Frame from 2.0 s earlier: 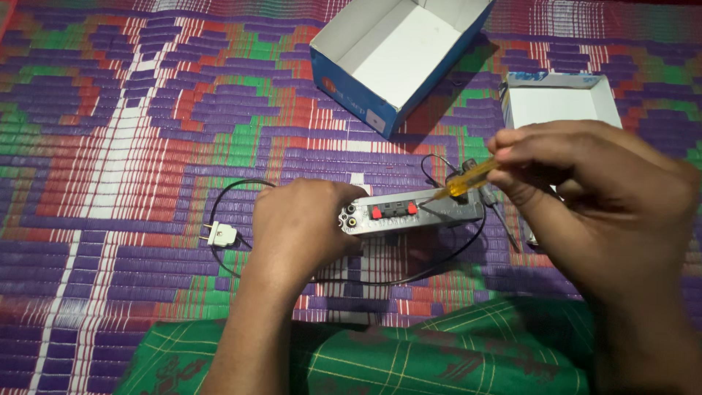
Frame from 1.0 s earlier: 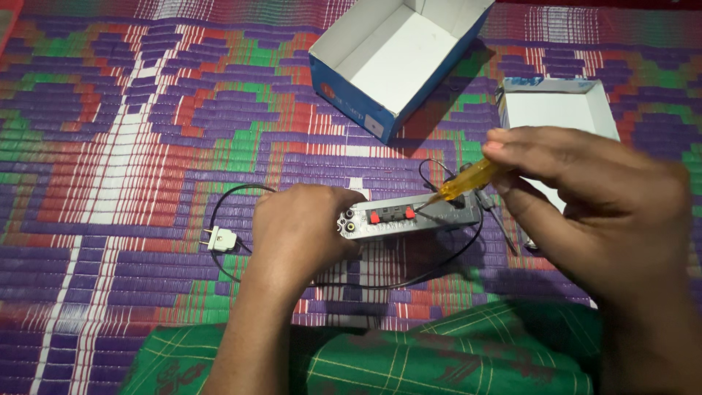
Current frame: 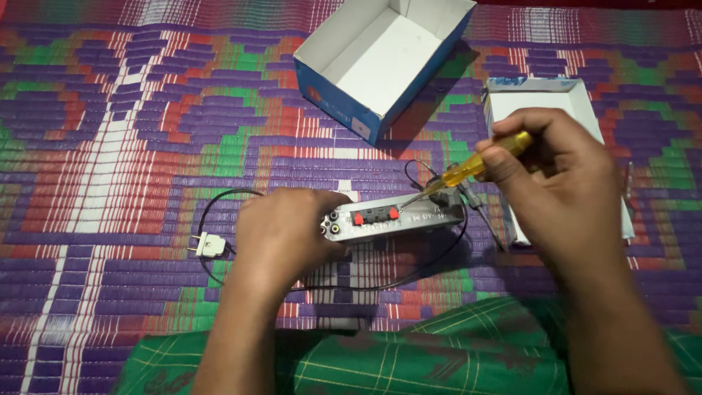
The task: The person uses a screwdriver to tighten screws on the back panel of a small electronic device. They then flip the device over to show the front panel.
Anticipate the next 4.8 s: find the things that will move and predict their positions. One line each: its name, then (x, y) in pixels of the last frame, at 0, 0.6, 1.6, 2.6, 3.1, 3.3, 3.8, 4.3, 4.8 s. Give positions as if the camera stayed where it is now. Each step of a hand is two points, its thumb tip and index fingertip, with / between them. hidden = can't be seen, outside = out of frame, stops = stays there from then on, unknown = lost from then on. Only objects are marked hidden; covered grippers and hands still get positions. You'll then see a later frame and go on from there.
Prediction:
yellow-handled screwdriver: (467, 169) (461, 170) (463, 172) (442, 182) (487, 188) (499, 165) (464, 167) (456, 174) (449, 178)
right hand: (485, 151)/(494, 133) (476, 150)/(490, 134) (476, 152)/(497, 122) (407, 217)/(403, 199) (468, 190)/(458, 144) (512, 164)/(509, 106) (452, 167)/(486, 118) (444, 177)/(474, 125) (471, 163)/(458, 124)

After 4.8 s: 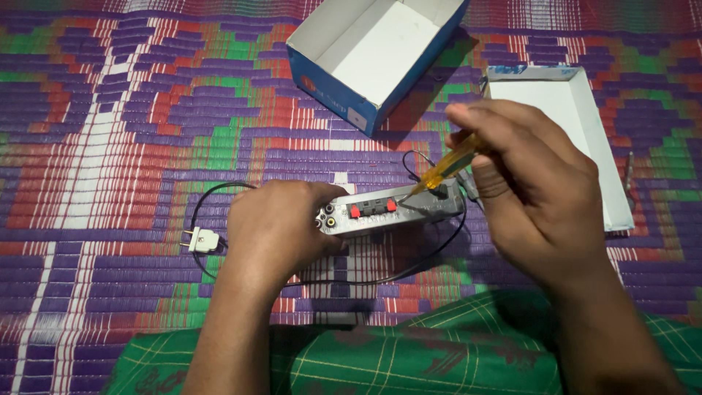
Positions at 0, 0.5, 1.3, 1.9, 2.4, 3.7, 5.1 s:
yellow-handled screwdriver: (448, 168) (444, 175) (451, 191) (458, 157) (445, 165) stops
left hand: (337, 244)/(341, 194) (333, 245)/(341, 194) (336, 244)/(340, 194) (334, 244)/(340, 194) (334, 245)/(342, 193) (336, 241)/(343, 195) (342, 228)/(344, 171)
right hand: (470, 152)/(457, 112) (450, 167)/(474, 137) (451, 166)/(486, 140) (478, 149)/(499, 100) (457, 166)/(476, 122) (442, 165)/(465, 115) (441, 176)/(478, 154)

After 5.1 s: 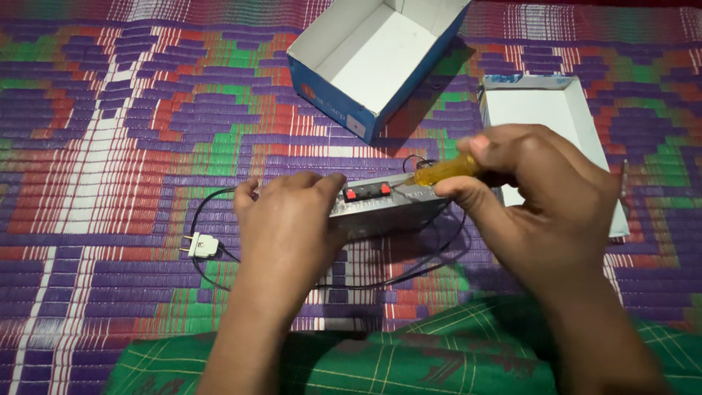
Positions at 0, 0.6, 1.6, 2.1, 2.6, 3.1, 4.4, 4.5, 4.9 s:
yellow-handled screwdriver: (443, 172) (441, 196) (444, 187) (437, 195) (450, 178) (446, 178) (439, 183) stops
silver electronic device with power cord: (349, 208) (357, 247) (353, 229) stops
left hand: (342, 233)/(343, 176) (411, 249)/(403, 194) (409, 245)/(395, 192) (391, 251)/(384, 204) stops
right hand: (441, 182)/(478, 160) (430, 183)/(450, 143) (439, 173)/(454, 137) (431, 199)/(438, 163) (461, 172)/(467, 132) (461, 180)/(460, 119) (441, 186)/(464, 142) (442, 185)/(463, 139) (440, 188)/(458, 139)

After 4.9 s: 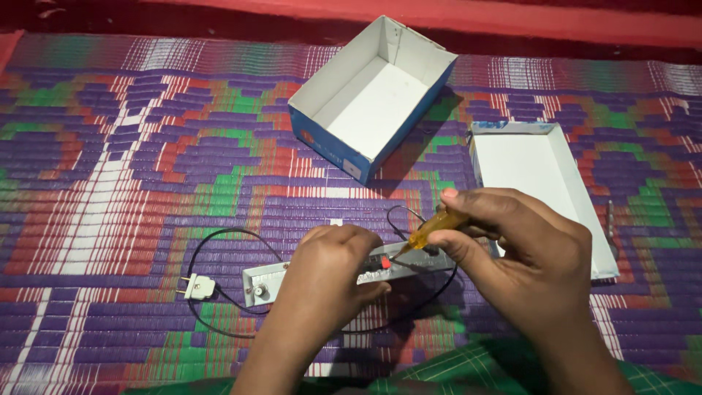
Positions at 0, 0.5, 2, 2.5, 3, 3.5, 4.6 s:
right hand: (432, 238)/(447, 193) (432, 241)/(446, 194) (424, 248)/(469, 220) (424, 246)/(457, 206) (424, 244)/(455, 190) (427, 259)/(428, 214) (425, 253)/(447, 209)

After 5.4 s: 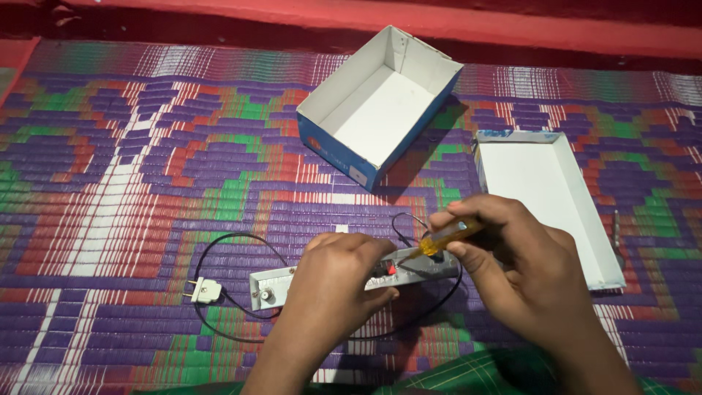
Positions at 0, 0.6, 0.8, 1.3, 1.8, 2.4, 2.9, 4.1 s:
yellow-handled screwdriver: (440, 240) (438, 243) (438, 244) (438, 241) (429, 256) (440, 260) (440, 245) (446, 256)
right hand: (451, 244)/(458, 206) (448, 250)/(453, 210) (444, 250)/(450, 210) (439, 245)/(451, 200) (427, 270)/(428, 219) (429, 241)/(467, 250) (445, 253)/(454, 213) (452, 235)/(473, 238)

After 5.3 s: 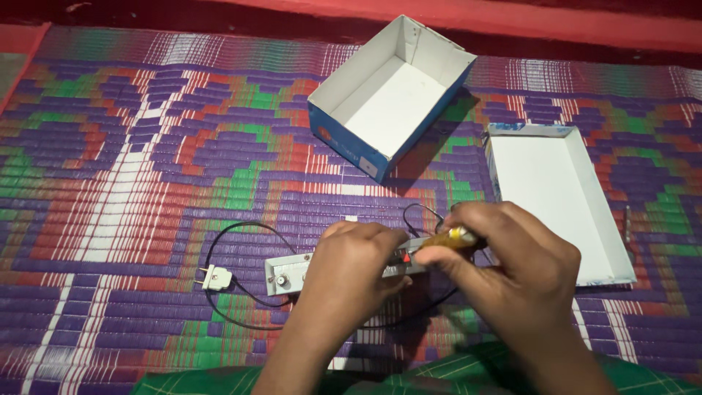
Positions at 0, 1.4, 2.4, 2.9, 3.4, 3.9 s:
yellow-handled screwdriver: (442, 241) (459, 237) (461, 252) (468, 246) (459, 238) (461, 236)
right hand: (418, 255)/(451, 213) (455, 235)/(481, 204) (469, 225)/(510, 248) (485, 266)/(479, 227) (452, 242)/(481, 216) (456, 247)/(465, 212)

